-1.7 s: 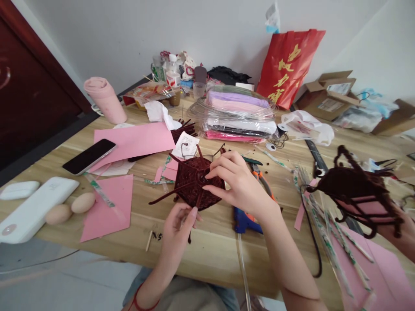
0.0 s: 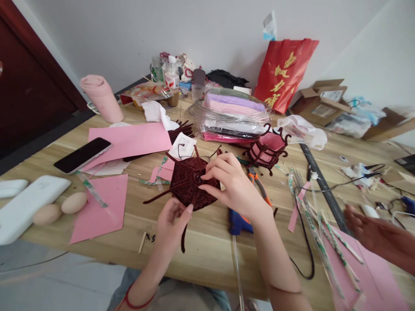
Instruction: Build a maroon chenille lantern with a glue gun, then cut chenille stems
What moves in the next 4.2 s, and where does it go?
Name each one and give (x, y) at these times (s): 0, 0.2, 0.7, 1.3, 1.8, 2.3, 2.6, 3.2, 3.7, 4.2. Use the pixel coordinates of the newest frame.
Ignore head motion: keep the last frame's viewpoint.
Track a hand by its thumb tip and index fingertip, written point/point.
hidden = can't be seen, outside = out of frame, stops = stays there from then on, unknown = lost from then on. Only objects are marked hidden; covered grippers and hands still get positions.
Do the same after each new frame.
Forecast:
left hand: (194, 204)/(185, 213) (193, 205)/(185, 214) (194, 204)/(185, 214) (193, 207)/(187, 213) (193, 207)/(186, 213) (194, 206)/(186, 214) (194, 206)/(186, 214) (195, 202)/(187, 211) (196, 201)/(187, 209) (188, 210)/(181, 214)
right hand: (200, 186)/(202, 184) (200, 186)/(203, 184) (201, 187)/(203, 184) (201, 186)/(204, 183) (201, 186)/(204, 183) (201, 185)/(204, 183) (201, 185)/(204, 183) (201, 185)/(203, 184) (200, 186)/(204, 183) (208, 182)/(204, 182)

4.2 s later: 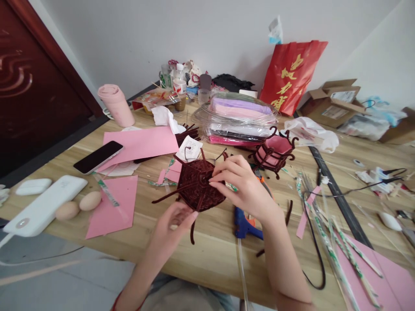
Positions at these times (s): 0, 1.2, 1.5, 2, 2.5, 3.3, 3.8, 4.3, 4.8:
left hand: (194, 211)/(188, 215) (158, 159)/(156, 158) (186, 179)/(205, 183) (196, 188)/(218, 184) (194, 200)/(209, 193) (164, 194)/(171, 190) (173, 186)/(166, 188) (209, 208)/(226, 206) (203, 210)/(226, 202)
right hand: (213, 184)/(210, 183) (237, 171)/(233, 172) (221, 190)/(213, 178) (222, 187)/(215, 181) (218, 187)/(216, 200) (299, 211)/(300, 213) (259, 217)/(265, 220) (225, 211)/(218, 204) (223, 207)/(213, 200)

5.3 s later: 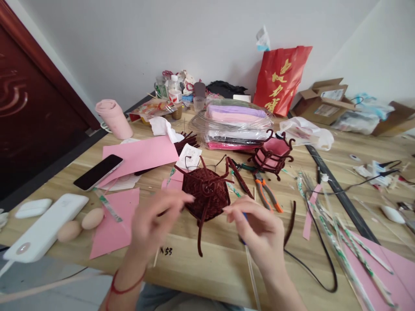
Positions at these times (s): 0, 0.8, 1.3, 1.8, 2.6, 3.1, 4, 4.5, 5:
thin-framed eyeglasses: (200, 165) (200, 165) (193, 152) (192, 119) (197, 147) (201, 133) (202, 157) stops
large pink paper sheet: (141, 154) (131, 153) stops
left hand: (172, 195)/(184, 194) (174, 164)/(177, 160) (181, 138)/(185, 138) (162, 117)/(168, 116) (187, 145)/(191, 146) (182, 127)/(188, 135) (162, 167)/(164, 167) (158, 159)/(161, 157) (156, 155)/(159, 154)
right hand: (232, 212)/(225, 215) (262, 204)/(253, 211) (266, 198)/(254, 202) (222, 137)/(219, 142) (214, 151)/(208, 153) (217, 140)/(215, 141) (295, 157)/(289, 151) (304, 165)/(302, 161) (323, 164)/(316, 160)

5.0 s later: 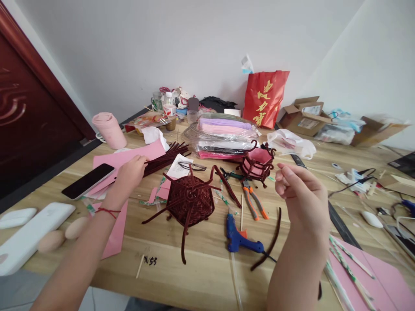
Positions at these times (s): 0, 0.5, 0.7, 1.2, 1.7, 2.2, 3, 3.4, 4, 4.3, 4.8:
maroon chenille stem: (147, 162) (132, 143) (167, 151) (234, 174) (215, 192) (203, 194) (199, 195) (202, 196) (211, 212) (215, 215) (217, 228)
left hand: (146, 164)/(150, 163) (135, 146)/(136, 141) (163, 153)/(167, 147) (180, 180)/(194, 179) (183, 175)/(188, 171) (182, 172)/(182, 162) (187, 171)/(187, 165) (185, 175)/(188, 173) (196, 181)/(202, 183) (199, 185)/(214, 175) (205, 190)/(215, 184)
right hand: (283, 169)/(279, 167) (277, 165)/(268, 164) (249, 173)/(236, 165) (268, 163)/(257, 167) (222, 207)/(215, 233) (208, 221)/(193, 238) (201, 216)/(192, 234) (194, 220)/(192, 194) (203, 193)/(194, 202) (207, 192)/(200, 205) (207, 194)/(203, 212)

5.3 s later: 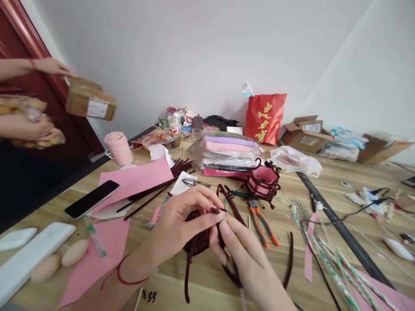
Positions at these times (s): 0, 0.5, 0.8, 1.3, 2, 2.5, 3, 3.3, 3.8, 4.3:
maroon chenille stem: (227, 255) (216, 233) (211, 223) (181, 205) (187, 187) (194, 180) (189, 178) (183, 176) (173, 170) (172, 170)
left hand: (221, 214)/(217, 223) (196, 195)/(191, 206) (190, 186)/(186, 198) (150, 164)/(149, 172) (212, 207)/(209, 201) (208, 209)/(211, 200) (203, 192)/(204, 190) (198, 186)/(201, 184) (184, 182)/(189, 177) (184, 183)/(187, 179)
right hand: (218, 225)/(214, 250) (217, 228)/(224, 254) (219, 230)/(228, 256) (216, 231)/(226, 260) (213, 218)/(205, 243) (235, 242)/(222, 236) (253, 262)/(254, 255) (263, 237)/(266, 228) (292, 231)/(288, 231) (249, 209)/(247, 211)

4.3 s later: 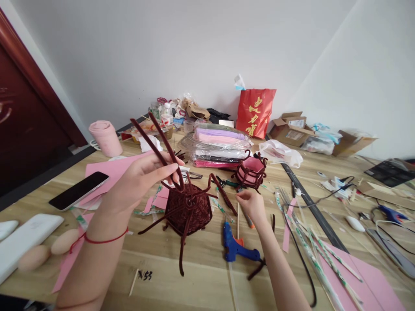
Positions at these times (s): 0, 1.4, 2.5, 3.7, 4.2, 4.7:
maroon chenille stem: (166, 155) (171, 154) (176, 158) (145, 151) (151, 142) (182, 165)
green-handled wire cutters: (231, 184) (231, 175) (199, 197) (237, 204) (248, 206) (248, 207)
left hand: (178, 168)/(180, 164) (185, 165)/(187, 164) (195, 168)/(192, 172) (141, 165)/(141, 170) (151, 161)/(145, 169) unknown
right hand: (237, 196)/(236, 198) (227, 179)/(227, 163) (205, 202)/(193, 176) (227, 196)/(238, 197) (240, 207)/(249, 200) (245, 209)/(250, 203)

